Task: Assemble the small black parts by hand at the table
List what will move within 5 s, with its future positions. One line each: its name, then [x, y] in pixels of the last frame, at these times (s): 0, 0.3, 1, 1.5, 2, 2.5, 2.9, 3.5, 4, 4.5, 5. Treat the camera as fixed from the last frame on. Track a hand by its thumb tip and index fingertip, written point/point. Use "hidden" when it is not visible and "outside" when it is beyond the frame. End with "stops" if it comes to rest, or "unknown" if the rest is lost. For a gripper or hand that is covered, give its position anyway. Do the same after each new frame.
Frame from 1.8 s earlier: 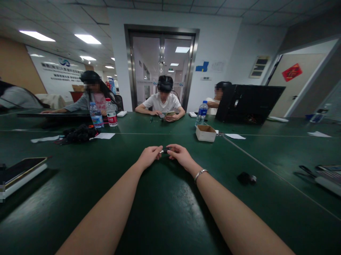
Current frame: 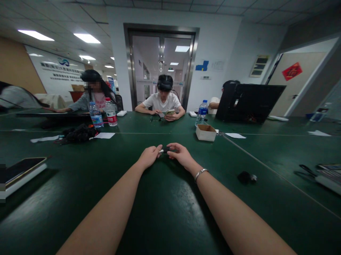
small black plastic housing: [166, 149] [166, 149] hidden hidden hidden hidden hidden hidden [65, 144] stops
small silver and black insert: [161, 151] [161, 149] [116, 156] [74, 163] [53, 161] [56, 166] hidden hidden hidden hidden hidden
small black plastic housing: [245, 177] [245, 177] [245, 177] [238, 172] [185, 171] [172, 165] [172, 165] [173, 165] [167, 144] stops
small silver and black insert: [254, 178] [254, 178] [254, 178] hidden hidden hidden hidden hidden [160, 148] [161, 147] [157, 144]
left hand: [161, 145]/[159, 157] [158, 142]/[160, 149] [136, 139]/[140, 148] [76, 165]/[75, 167] [58, 161]/[58, 166] [59, 166]/[61, 170] [56, 169]/[62, 170] [58, 166]/[64, 165] [160, 154]/[160, 147] [166, 150]/[163, 143] [160, 145]/[159, 142]
right hand: [167, 154]/[167, 147] [167, 152]/[168, 146] [165, 151]/[164, 148] [233, 173]/[234, 169] [186, 173]/[183, 172] [173, 170]/[168, 167] [173, 170]/[168, 166] [173, 171]/[168, 162] [164, 146]/[165, 144] [168, 137]/[166, 143] [160, 148]/[163, 145]

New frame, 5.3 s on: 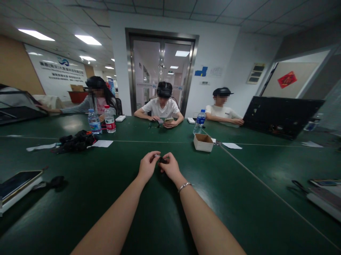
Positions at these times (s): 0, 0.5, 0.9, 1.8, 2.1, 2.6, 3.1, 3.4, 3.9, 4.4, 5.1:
left hand: [158, 157]/[160, 153] [158, 157]/[159, 154] [155, 155]/[157, 154] [156, 155]/[156, 160] [157, 157]/[157, 155] [157, 154]/[156, 151] [156, 154]/[157, 157] [157, 155]/[156, 154] [158, 158]/[158, 156] [157, 157]/[153, 151] [155, 155]/[153, 152]
right hand: [159, 163]/[164, 159] [160, 158]/[161, 156] [161, 158]/[162, 154] [161, 161]/[163, 155] [162, 158]/[164, 154] stops

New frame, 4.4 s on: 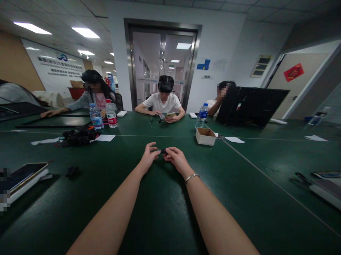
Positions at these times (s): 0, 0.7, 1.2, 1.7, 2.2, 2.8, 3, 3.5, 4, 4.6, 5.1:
left hand: [159, 150]/[156, 145] [158, 149]/[155, 145] [160, 151]/[158, 147] [162, 151]/[161, 156] [160, 149]/[158, 158] [161, 152]/[160, 157] [160, 151]/[160, 155] [160, 151]/[159, 157] [161, 152]/[160, 152] [159, 150]/[159, 148] [157, 146]/[156, 154]

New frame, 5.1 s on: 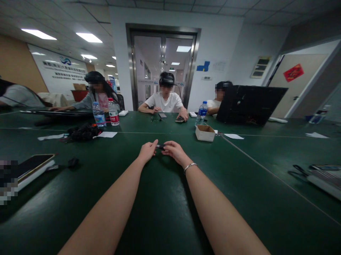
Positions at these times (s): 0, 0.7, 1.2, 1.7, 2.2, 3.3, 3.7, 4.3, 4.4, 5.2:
small black plastic housing: [74, 162] [74, 162] [74, 162] [78, 160] [132, 149] [144, 151] [144, 151] [156, 148] [162, 148] [161, 144]
small black plastic housing: [162, 147] [162, 152] [195, 156] [233, 160] hidden [233, 165] stops
small silver and black insert: [158, 146] [160, 154] [195, 154] [234, 154] hidden hidden [243, 174] stops
left hand: [158, 140]/[157, 149] [160, 147]/[157, 153] [79, 162]/[70, 160] [83, 160]/[75, 159] [135, 151]/[128, 148] [149, 153]/[143, 150] [148, 152]/[143, 150] [164, 148]/[160, 152] [163, 141]/[163, 148] [165, 146]/[161, 142]
right hand: [164, 148]/[165, 144] [163, 154]/[161, 153] [224, 151]/[228, 154] [235, 146]/[229, 154] [228, 147]/[228, 154] [240, 155]/[239, 159] [241, 157]/[241, 160] [173, 158]/[171, 155] [164, 157]/[163, 153] [167, 148]/[169, 147]

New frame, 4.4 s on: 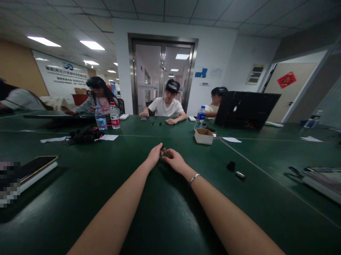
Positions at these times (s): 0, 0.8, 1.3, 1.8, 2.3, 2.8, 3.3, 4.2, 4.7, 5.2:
left hand: [163, 143]/[164, 150] [165, 148]/[162, 144] [168, 150]/[165, 146] [166, 149]/[164, 150] [164, 146]/[162, 156] [164, 146]/[162, 156] [165, 155]/[164, 148] [164, 145]/[165, 149] [166, 150]/[166, 149] [166, 151]/[164, 144]
right hand: [164, 159]/[164, 155] [167, 150]/[169, 150] [170, 148]/[169, 148] [168, 151]/[171, 150] [168, 155]/[170, 152] [167, 157]/[169, 153] [169, 148]/[170, 155] stops

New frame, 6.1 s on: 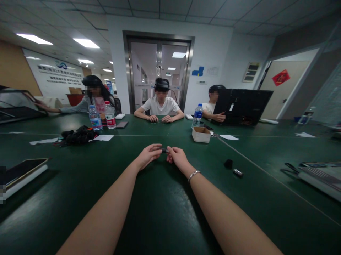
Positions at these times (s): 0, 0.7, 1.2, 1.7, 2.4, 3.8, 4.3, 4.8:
left hand: [162, 152]/[162, 145] [161, 148]/[162, 147] [162, 146]/[161, 151] [160, 143]/[161, 153] [159, 143]/[160, 153] [161, 144]/[162, 153] [161, 145]/[161, 153] [167, 153]/[166, 155]
right hand: [167, 146]/[168, 153] [166, 146]/[168, 153] [165, 148]/[167, 153] [164, 154]/[166, 150] [164, 150]/[166, 150] [165, 151]/[166, 148] [165, 152]/[166, 147] [166, 152]/[168, 146]

